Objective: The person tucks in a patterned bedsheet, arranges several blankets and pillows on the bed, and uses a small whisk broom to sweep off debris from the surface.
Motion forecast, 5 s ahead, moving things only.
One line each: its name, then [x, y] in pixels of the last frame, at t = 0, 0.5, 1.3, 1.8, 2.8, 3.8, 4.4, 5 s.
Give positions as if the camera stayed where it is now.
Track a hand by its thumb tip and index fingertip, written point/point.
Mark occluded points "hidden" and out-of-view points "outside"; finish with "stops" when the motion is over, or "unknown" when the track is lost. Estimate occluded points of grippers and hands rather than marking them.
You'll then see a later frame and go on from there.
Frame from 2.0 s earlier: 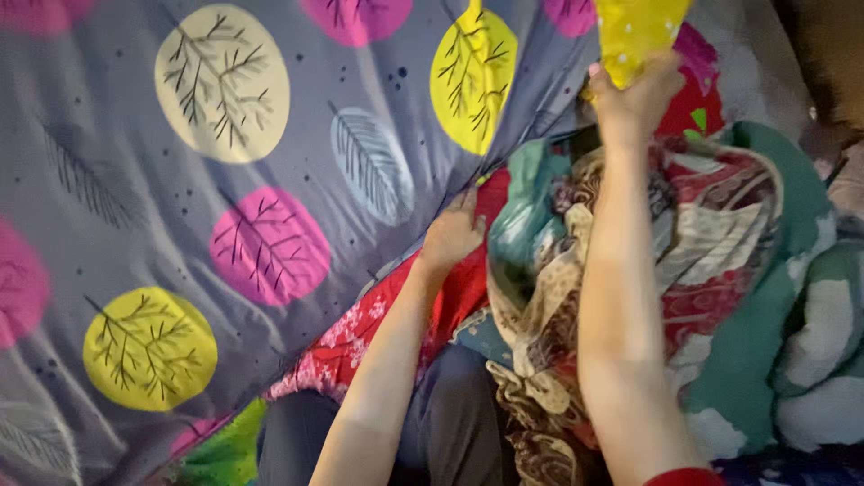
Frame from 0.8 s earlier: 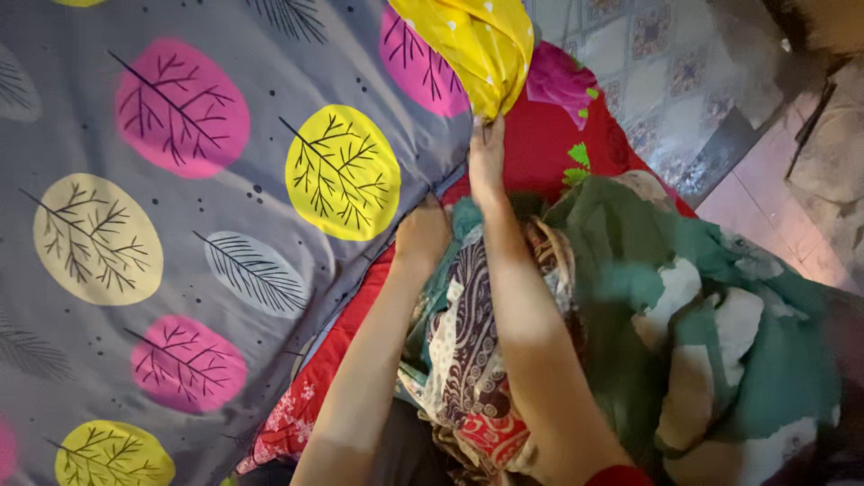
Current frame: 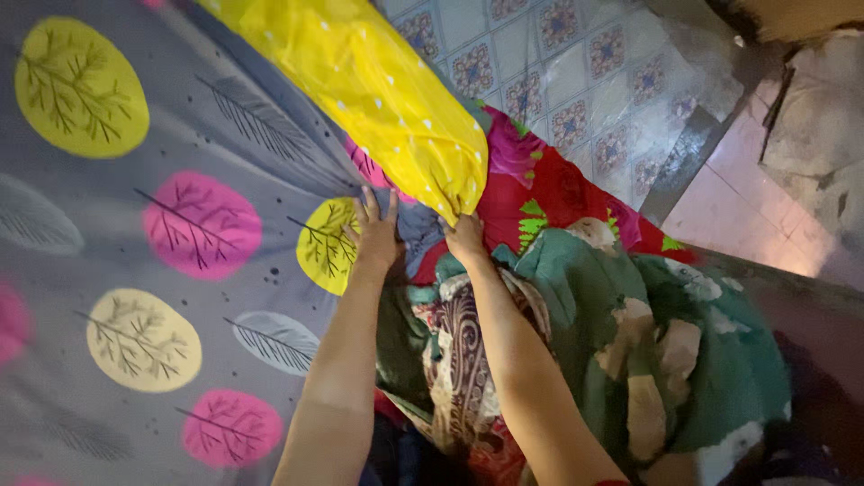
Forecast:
grey leaf-patterned bedsheet with yellow border: [189, 236] [148, 217] [183, 249] [183, 251] [213, 224] [204, 240] [193, 253] [195, 261]
left hand: [402, 247]/[393, 190] [406, 248]/[391, 187] [357, 208]/[362, 189] [383, 207]/[394, 198] [438, 174]/[434, 146] [450, 105]/[441, 110] [421, 290]/[409, 261] [421, 272]/[417, 273]
right hand: [440, 221]/[450, 206] [448, 207]/[455, 192] [405, 203]/[400, 199] [406, 168]/[383, 170] [484, 103]/[464, 108] [438, 101]/[420, 99] [473, 165]/[467, 158] [450, 208]/[448, 206]

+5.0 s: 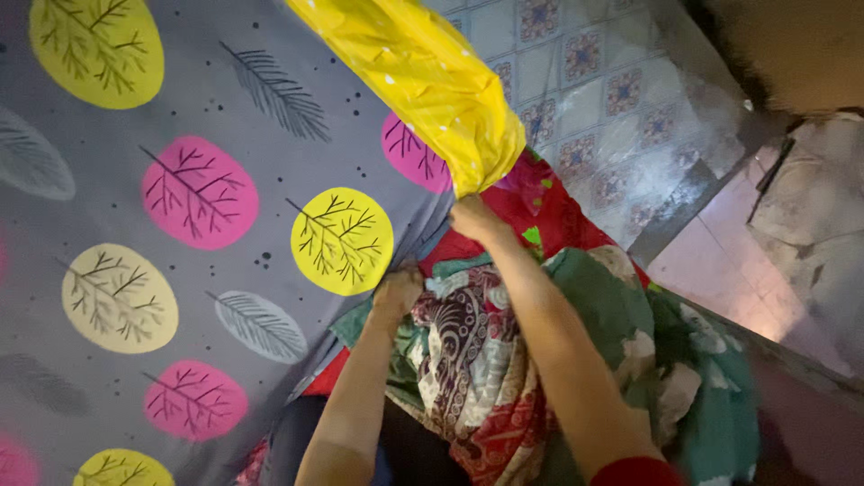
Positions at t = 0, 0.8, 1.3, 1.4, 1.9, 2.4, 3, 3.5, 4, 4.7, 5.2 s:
grey leaf-patterned bedsheet with yellow border: [196, 223] [197, 253] [186, 235] [184, 236] [195, 219] [196, 214] [166, 210] [151, 249] [68, 285] [68, 285] outside
left hand: [418, 272]/[413, 272] [393, 305]/[379, 287] [401, 299]/[388, 287] [415, 291]/[393, 268] [452, 271]/[425, 239] [439, 243]/[441, 215] [407, 227]/[409, 208] [354, 219]/[326, 184] [286, 311]/[282, 293] outside/[179, 483] outside
right hand: [457, 215]/[455, 213] [427, 287]/[415, 265] [413, 252]/[413, 230] [433, 226]/[463, 239] [488, 154]/[465, 153] [503, 97]/[506, 109] [460, 141]/[474, 119] [418, 162]/[441, 133] [402, 210]/[431, 190] [212, 437]/[202, 428] outside

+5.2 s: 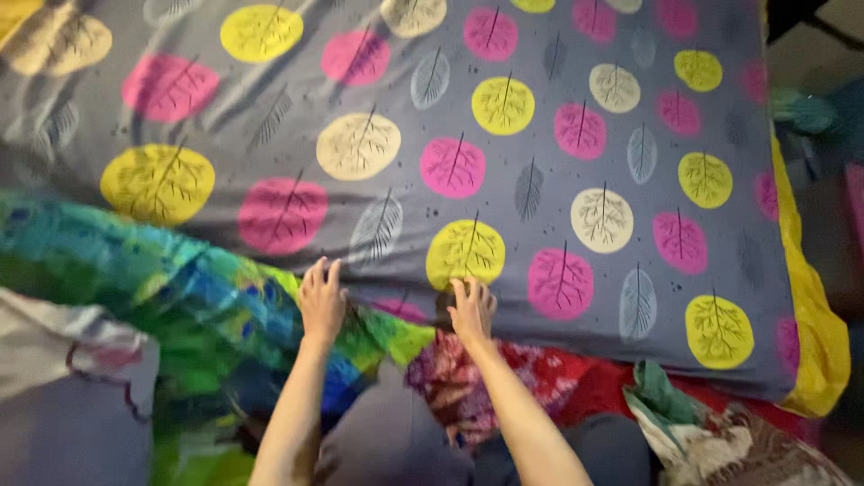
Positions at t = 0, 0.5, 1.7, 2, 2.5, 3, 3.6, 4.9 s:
grey leaf-patterned bedsheet with yellow border: [445, 155] [435, 140] [448, 169] [446, 154] [440, 156] [479, 165] [424, 153] outside
white pillow with pink trim and hearts: [67, 398] [67, 398] [67, 398] [67, 398] [67, 398] [67, 398] outside outside
left hand: [343, 292]/[335, 265] [355, 285]/[347, 276] [379, 283]/[377, 264] [362, 284]/[354, 273] [361, 293]/[363, 294] [383, 305]/[361, 312] [125, 439]/[140, 417] [46, 396]/outside
right hand: [448, 311]/[453, 284] [470, 320]/[470, 320] [448, 287]/[455, 276] [458, 295]/[457, 277] [460, 297]/[459, 295] [418, 333]/[420, 334] [371, 292]/[372, 288] [66, 302]/[42, 273]

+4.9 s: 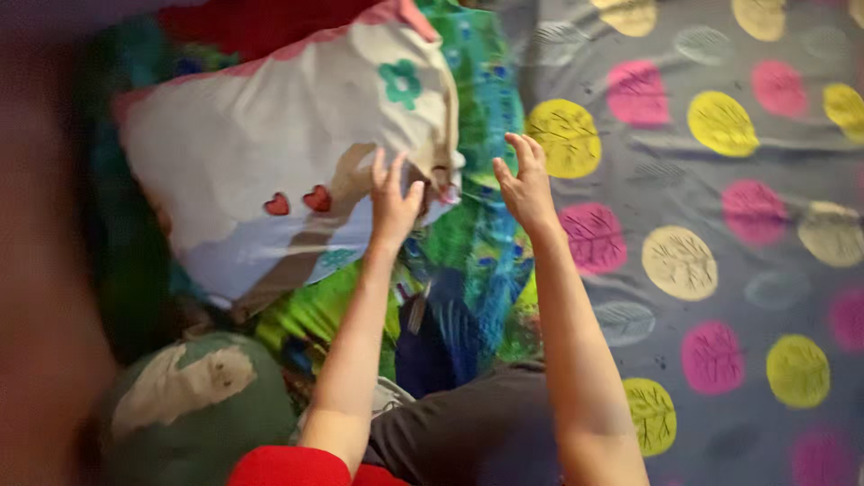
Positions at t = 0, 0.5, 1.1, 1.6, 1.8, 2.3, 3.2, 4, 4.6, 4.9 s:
white pillow with pink trim and hearts: [283, 155] [301, 156] [346, 223] [353, 223] [356, 229] [358, 233] [384, 213] [240, 53] [303, 87] [303, 87]
left hand: [422, 182]/[404, 150] [347, 225]/[311, 177] [405, 274]/[395, 214] [209, 179]/[151, 183] [373, 192]/[345, 168] [240, 195]/[176, 197] [279, 241]/[272, 244] [123, 103]/[39, 88] [357, 179]/[326, 162] [531, 301]/[538, 289]
right hand: [496, 162]/[508, 136] [421, 193]/[432, 169] [510, 182]/[515, 171] [475, 251]/[481, 229] [474, 230]/[476, 210] [471, 240]/[489, 220] [483, 241]/[476, 239] [417, 104]/[431, 60] [501, 239]/[500, 232] [531, 232]/[525, 229]

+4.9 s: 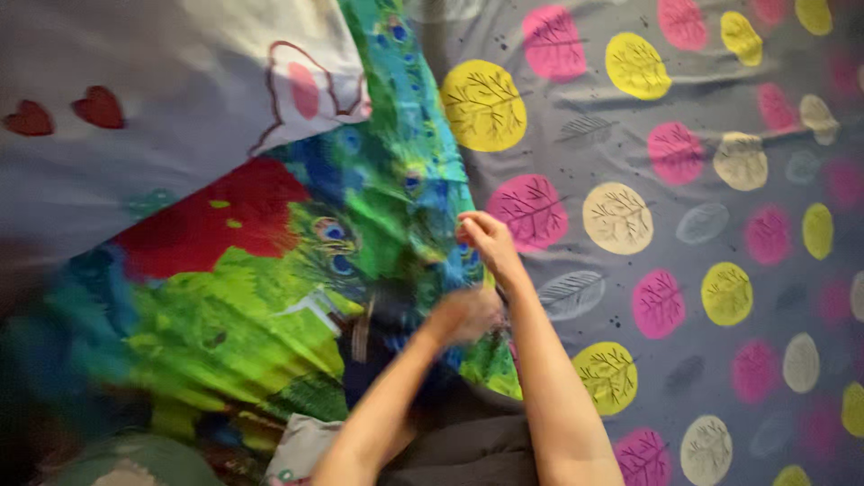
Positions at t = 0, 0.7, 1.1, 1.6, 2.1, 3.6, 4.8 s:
grey leaf-patterned bedsheet with yellow border: [668, 229] [671, 227] [665, 232] [659, 240] [678, 279] [683, 289] [744, 394]
left hand: [484, 303]/[489, 288] [457, 191]/[463, 180] [459, 151]/[455, 143] [513, 298]/[519, 287] [492, 260]/[488, 248] [531, 296]/[528, 277] [543, 400]/[552, 394]
right hand: [469, 224]/[460, 220] [480, 259]/[472, 258] [474, 261]/[473, 271] [516, 297]/[520, 309] [489, 338]/[495, 347] [526, 346]/[518, 348] [560, 465]/[576, 457]

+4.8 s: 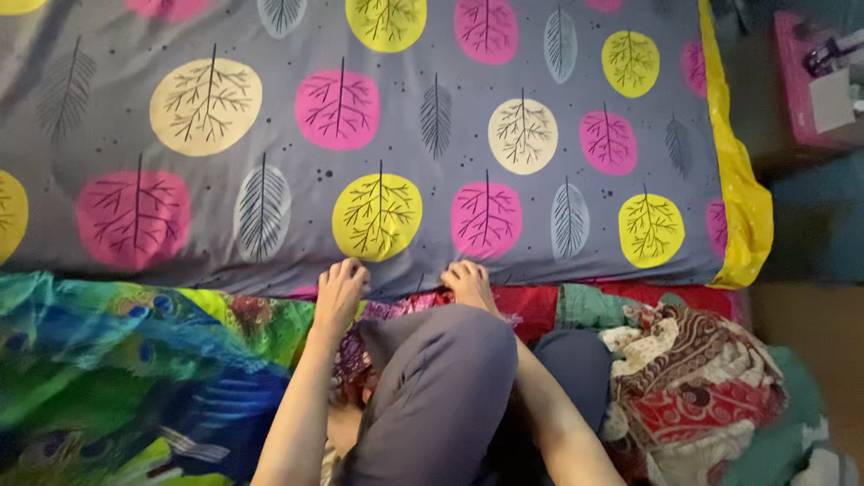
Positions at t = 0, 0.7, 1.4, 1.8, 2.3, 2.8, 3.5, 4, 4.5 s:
grey leaf-patterned bedsheet with yellow border: [371, 142] [462, 91] [719, 74] [809, 35] outside stops
left hand: [366, 289]/[365, 278] [404, 234]/[399, 245] [644, 259]/[659, 240] [664, 232]/[649, 214] [852, 210]/[809, 216] outside outside outside outside
right hand: [442, 296]/[447, 275] [486, 251]/[481, 261] [723, 262]/[742, 280] [705, 268]/[711, 268] outside/[822, 215] outside outside outside outside

